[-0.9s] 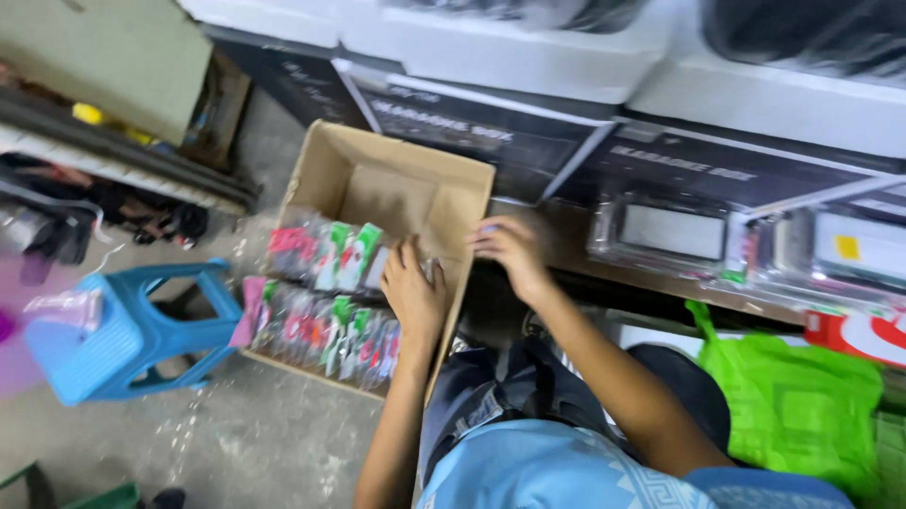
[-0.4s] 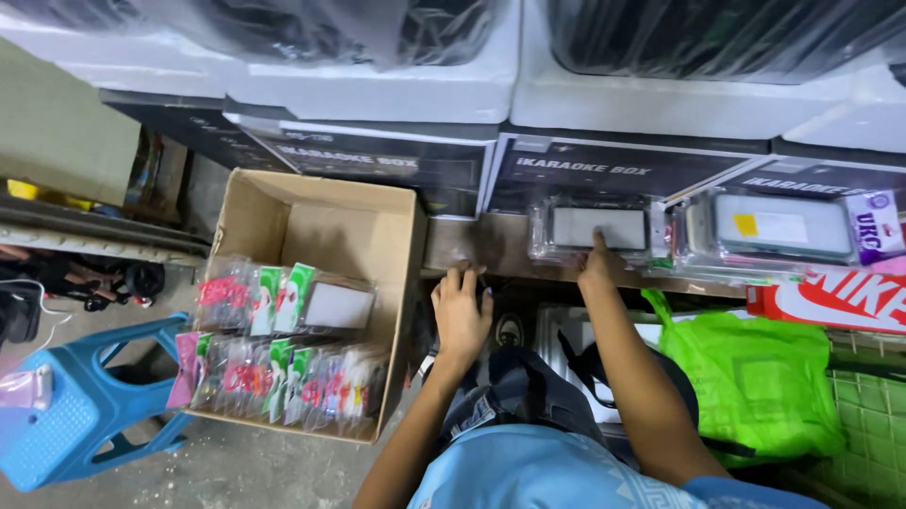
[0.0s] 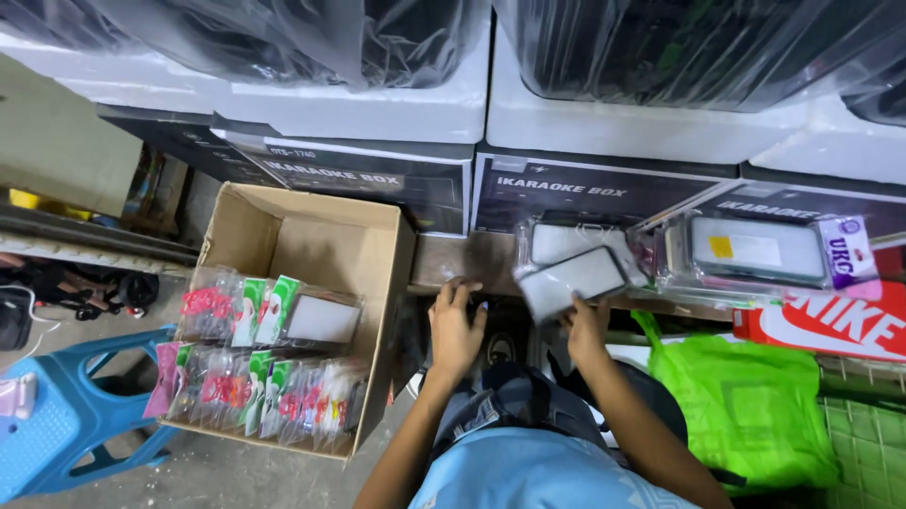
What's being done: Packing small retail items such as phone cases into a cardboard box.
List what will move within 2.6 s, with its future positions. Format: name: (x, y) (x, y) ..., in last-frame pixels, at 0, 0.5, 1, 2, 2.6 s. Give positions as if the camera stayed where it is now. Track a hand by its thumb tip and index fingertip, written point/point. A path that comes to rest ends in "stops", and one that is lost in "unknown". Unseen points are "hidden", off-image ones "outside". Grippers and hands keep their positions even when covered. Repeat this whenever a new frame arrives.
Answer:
black-rimmed phone case in clear wrapper: (572, 281) (361, 299) (325, 323) (313, 327) (313, 327)
black-rimmed phone case in clear printed wrapper: (572, 242) (572, 242) (572, 242) (572, 242) (570, 272)
left hand: (481, 308)/(476, 285) (349, 320)/(337, 293) (310, 330)/(296, 318) (403, 309)/(391, 284) (458, 311)/(456, 290)
right hand: (574, 296)/(592, 288) (402, 292)/(392, 265) (349, 313)/(362, 284) (515, 268)/(512, 269) (569, 278)/(569, 286)

